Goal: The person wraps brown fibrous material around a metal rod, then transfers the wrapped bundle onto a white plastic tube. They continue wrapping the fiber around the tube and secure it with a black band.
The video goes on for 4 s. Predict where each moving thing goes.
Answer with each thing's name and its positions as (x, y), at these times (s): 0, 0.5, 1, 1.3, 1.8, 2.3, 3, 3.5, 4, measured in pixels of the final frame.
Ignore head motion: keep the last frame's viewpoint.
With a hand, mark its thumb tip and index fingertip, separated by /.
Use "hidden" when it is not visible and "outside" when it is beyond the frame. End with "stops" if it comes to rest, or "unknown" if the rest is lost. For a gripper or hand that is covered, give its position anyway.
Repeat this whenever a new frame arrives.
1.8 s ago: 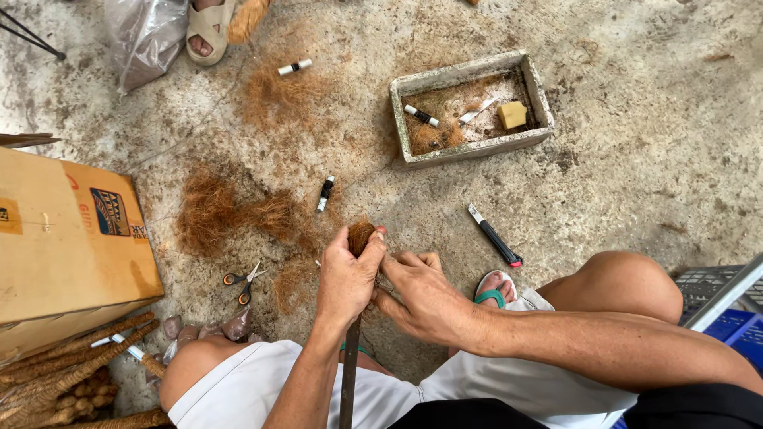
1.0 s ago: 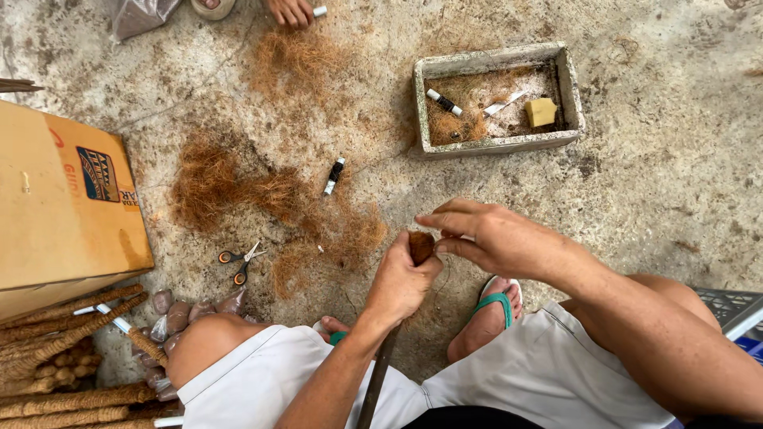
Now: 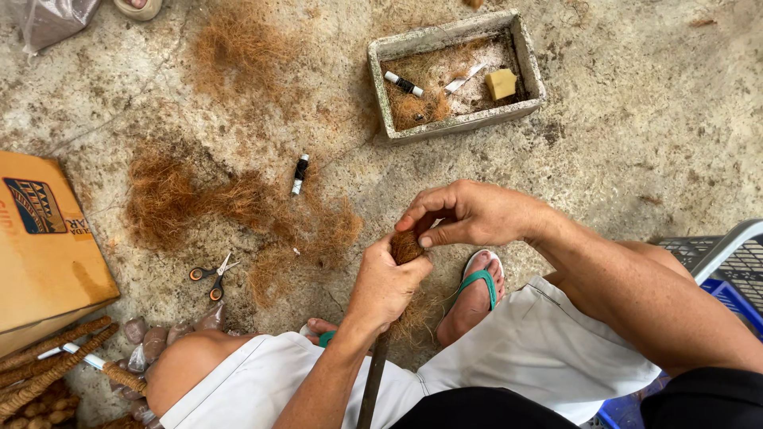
dark rod tipped with brown fiber: (381, 346) (384, 337) (376, 327) (389, 240) (382, 234) (366, 297) (349, 313) (357, 336) (356, 333)
white tube wound with black thread: (404, 83) (404, 83) (404, 83) (404, 83) (413, 71) outside (444, 162) (427, 160) (522, 103)
left hand: (428, 259)/(425, 252) (429, 252)/(425, 258) (412, 244)/(409, 254) (408, 239)/(405, 253) (400, 233)/(394, 249) (398, 224)/(389, 237) (386, 210)/(383, 212) (407, 226)/(392, 244) (407, 222)/(383, 232)
right hand: (423, 244)/(400, 232) (426, 233)/(406, 220) (447, 92)/(445, 88) (431, 79)/(429, 75) (426, 88)/(427, 71) (455, 23)/outside (465, 153)/(451, 153) (429, 163)/(419, 154) (495, 94)/(498, 98)

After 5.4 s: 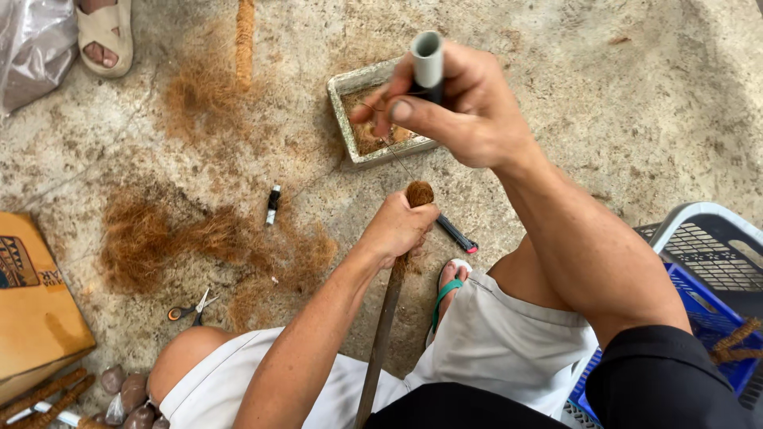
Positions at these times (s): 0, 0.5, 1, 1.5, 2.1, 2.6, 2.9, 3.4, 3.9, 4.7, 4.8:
dark rod tipped with brown fiber: (392, 298) (414, 288) (399, 319) (325, 317) (338, 225) (243, 381) (249, 382) (241, 393) (222, 395) (221, 403) (216, 408)
white tube wound with black thread: (427, 81) (430, 65) (394, 122) (379, 170) (379, 234) (352, 307) (340, 289) (331, 232) (398, 190) (392, 218) (407, 253)
left hand: (437, 212)/(428, 221) (478, 214)/(472, 221) (483, 249)/(481, 254) (413, 247)/(405, 252) (339, 249)/(325, 233) (351, 271)/(336, 263) (368, 282)/(359, 286) (374, 291)/(353, 283) (327, 261)/(310, 254) (340, 279)/(323, 256) (328, 272)/(314, 252)
right hand: (397, 111)/(398, 100) (403, 98)/(400, 87) (386, 145)/(383, 143) (374, 192)/(374, 192) (367, 255)/(368, 251) (367, 299)/(354, 289) (351, 291)/(330, 275) (318, 261)/(327, 244) (376, 215)/(384, 222) (370, 243)/(382, 242) (389, 269)/(410, 257)

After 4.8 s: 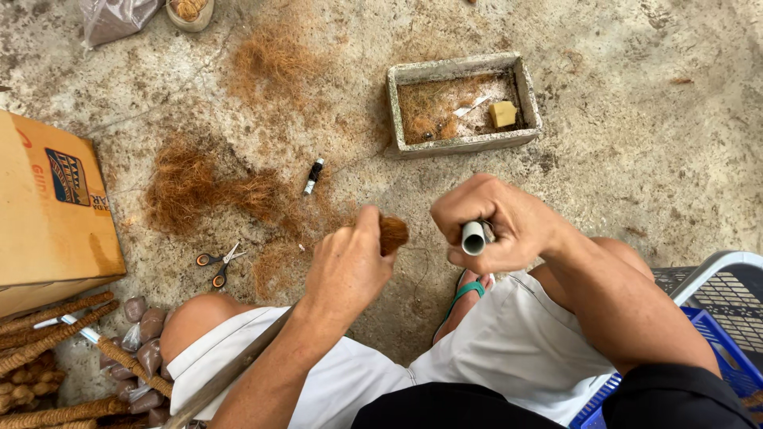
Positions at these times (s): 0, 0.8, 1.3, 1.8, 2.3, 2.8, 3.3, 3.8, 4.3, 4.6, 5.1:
dark rod tipped with brown fiber: (260, 344) (264, 346) (271, 349) (274, 345) (386, 232) (230, 369) (241, 365) (258, 355) (263, 351) (265, 353) (245, 370)
white tube wound with black thread: (476, 236) (468, 133) (405, 192) (437, 168) (415, 187) (438, 205) (448, 223) (439, 223) (446, 220) (450, 212) (449, 226)
left hand: (383, 242)/(374, 220) (398, 246)/(379, 234) (413, 267)/(398, 250) (440, 273)/(404, 233) (408, 236)/(383, 216) (409, 240)/(385, 211) (418, 254)/(385, 218) (429, 264)/(403, 214) (419, 259)/(403, 245) (423, 257)/(403, 241) (410, 252)/(392, 240)
right hand: (455, 248)/(477, 241) (449, 120)/(433, 154) (372, 193)/(358, 205) (408, 160)/(395, 188) (414, 186)/(408, 197) (418, 223)/(407, 203) (416, 240)/(405, 221) (409, 248)/(402, 236) (416, 251)/(407, 231) (421, 240)/(406, 218) (413, 250)/(406, 227)

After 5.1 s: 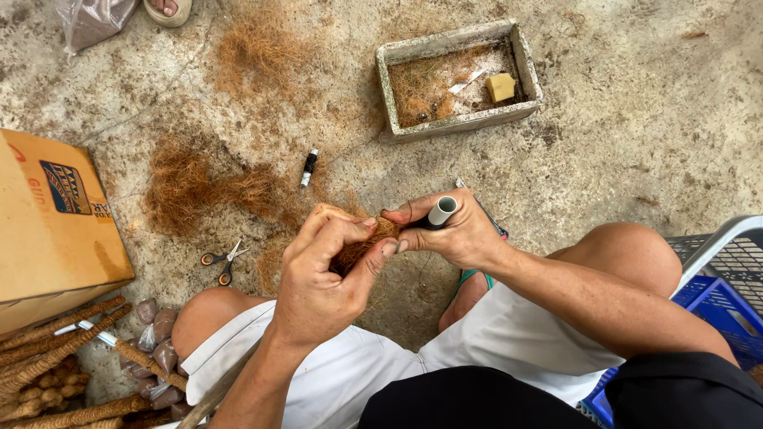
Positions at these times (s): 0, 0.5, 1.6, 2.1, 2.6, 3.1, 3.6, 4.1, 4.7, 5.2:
dark rod tipped with brown fiber: (232, 375) (207, 401) (198, 404) (233, 364) (244, 349) (232, 364) (225, 365) (188, 409) (340, 202) (333, 198)
white tube wound with black thread: (438, 214) (442, 231) (431, 246) (423, 226) (400, 230) (398, 246) (416, 196) (395, 223) (403, 173) (428, 140)
left hand: (391, 246)/(371, 235) (379, 232)/(365, 233) (367, 232)/(356, 231) (361, 233)/(354, 235) (360, 227)/(341, 182) (351, 243)/(338, 246) (348, 243)/(336, 239) (345, 225)/(334, 228) (362, 232)/(366, 228) (363, 213)/(350, 228)
right hand: (402, 242)/(393, 219) (401, 246)/(386, 218) (393, 253)/(377, 229) (387, 243)/(372, 221) (377, 243)/(366, 229) (369, 258)/(351, 238) (386, 229)/(371, 207) (383, 264)/(387, 257) (382, 203)/(386, 204) (402, 169)/(414, 174)

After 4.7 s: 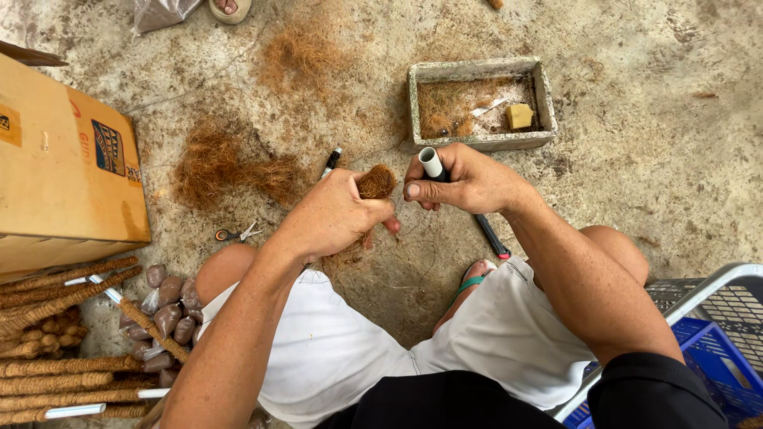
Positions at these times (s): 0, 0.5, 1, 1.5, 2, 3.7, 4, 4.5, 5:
dark rod tipped with brown fiber: (374, 185) (368, 181) (378, 189) (244, 326) (262, 325) hidden (298, 291) (267, 300) (252, 298)
white tube wound with black thread: (434, 168) (460, 142) (479, 144) (460, 205) (420, 199) (413, 256) (415, 185) (425, 176) (455, 208)
left hand: (390, 214)/(394, 213) (393, 198)/(378, 212) (403, 203)/(382, 210) (391, 229)/(385, 214) (416, 276)/(399, 257) unknown
right hand: (411, 193)/(413, 196) (433, 166)/(443, 174) (448, 164)/(469, 166) (429, 221)/(464, 206) (383, 209)/(423, 184) (418, 261)/(404, 240) (400, 202)/(404, 188) (400, 191)/(403, 195) (433, 213)/(435, 213)

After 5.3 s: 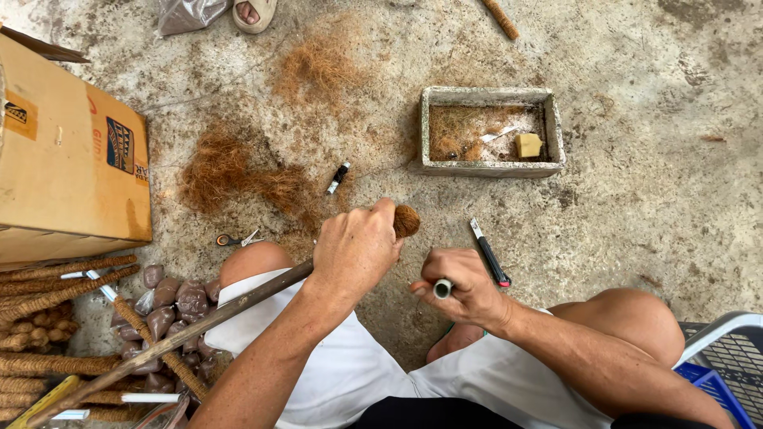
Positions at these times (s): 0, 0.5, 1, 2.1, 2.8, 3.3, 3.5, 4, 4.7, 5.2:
dark rod tipped with brown fiber: (232, 310) (235, 309) (239, 303) (239, 311) (271, 306) (227, 321) (222, 319) (219, 313) (227, 309) (227, 303)
white tube wound with black thread: (444, 288) (449, 326) (472, 319) (425, 226) (432, 278) (429, 301) (430, 301) (428, 255) (411, 211) (428, 223)
left hand: (402, 239)/(385, 223) (393, 236)/(379, 225) (387, 236)/(385, 239) (402, 256)/(383, 240) (401, 234)/(383, 224) (370, 227)/(370, 223) (370, 232)/(372, 231) (387, 246)/(381, 250) (406, 277)/(390, 255) (410, 264)/(390, 241)
right hand: (413, 286)/(435, 282) (432, 335)/(448, 316) (447, 280)/(480, 291) (414, 232)/(413, 239) (405, 284)/(425, 286) (427, 297)/(435, 289) (427, 288)/(437, 283) (409, 253)/(419, 242) (402, 234)/(412, 224) (417, 226)/(418, 222)

